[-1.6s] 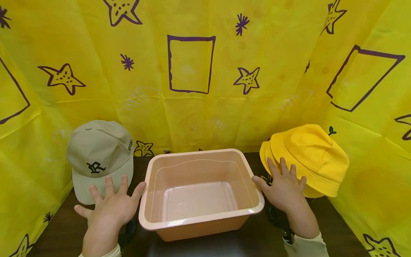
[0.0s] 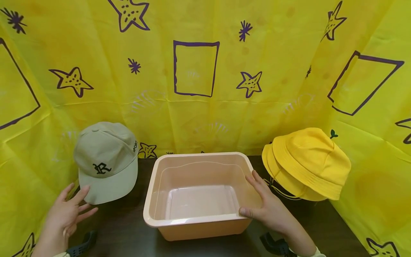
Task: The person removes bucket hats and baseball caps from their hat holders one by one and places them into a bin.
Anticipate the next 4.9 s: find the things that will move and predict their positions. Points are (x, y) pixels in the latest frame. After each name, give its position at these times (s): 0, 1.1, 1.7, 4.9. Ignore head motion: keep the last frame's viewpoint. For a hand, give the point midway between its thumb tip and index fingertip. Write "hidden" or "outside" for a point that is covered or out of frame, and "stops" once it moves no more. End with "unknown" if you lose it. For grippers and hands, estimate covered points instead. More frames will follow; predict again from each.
khaki baseball cap with R logo: (107, 161) (106, 162) (104, 161) (140, 141)

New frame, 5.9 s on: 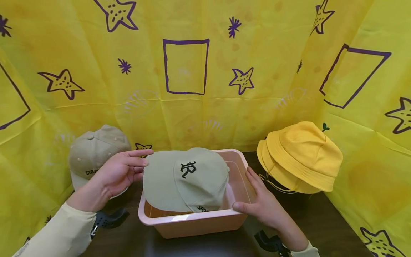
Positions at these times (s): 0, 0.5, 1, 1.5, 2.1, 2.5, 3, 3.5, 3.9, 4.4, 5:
khaki baseball cap with R logo: (186, 179) (203, 185) (203, 188) (221, 186) stops
left hand: (149, 156) (169, 163) (174, 170) (178, 169) (211, 198) (214, 210) (221, 212) unknown

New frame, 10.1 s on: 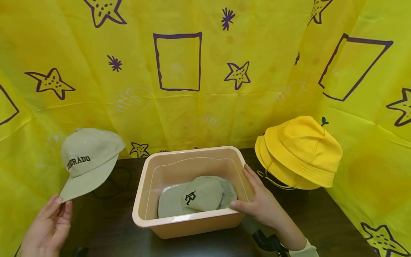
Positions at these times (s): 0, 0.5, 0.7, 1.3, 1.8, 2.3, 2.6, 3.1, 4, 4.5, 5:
khaki COLORADO baseball cap: (89, 160) (76, 147) (67, 137) (91, 132) (119, 138) (150, 159) (161, 167) (181, 176) (194, 180) (193, 182) (193, 185)
left hand: (52, 199) (40, 187) (34, 178) (41, 161) (62, 160) (91, 164) (105, 166) (130, 167) (154, 167) stops

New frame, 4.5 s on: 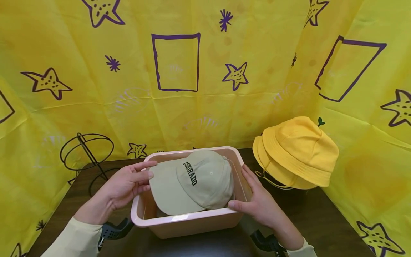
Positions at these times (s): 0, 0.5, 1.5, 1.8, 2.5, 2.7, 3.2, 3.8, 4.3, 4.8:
khaki COLORADO baseball cap: (192, 182) (192, 184) (193, 190) (206, 188) stops
left hand: (152, 168) (152, 170) (161, 182) (176, 188) (201, 206) (205, 206) (209, 208) (214, 210) stops

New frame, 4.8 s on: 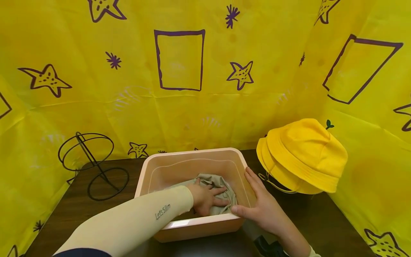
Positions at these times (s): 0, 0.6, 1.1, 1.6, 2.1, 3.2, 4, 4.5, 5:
left hand: (219, 214) (218, 214) (218, 213) (204, 214) (150, 197) (143, 199) stops

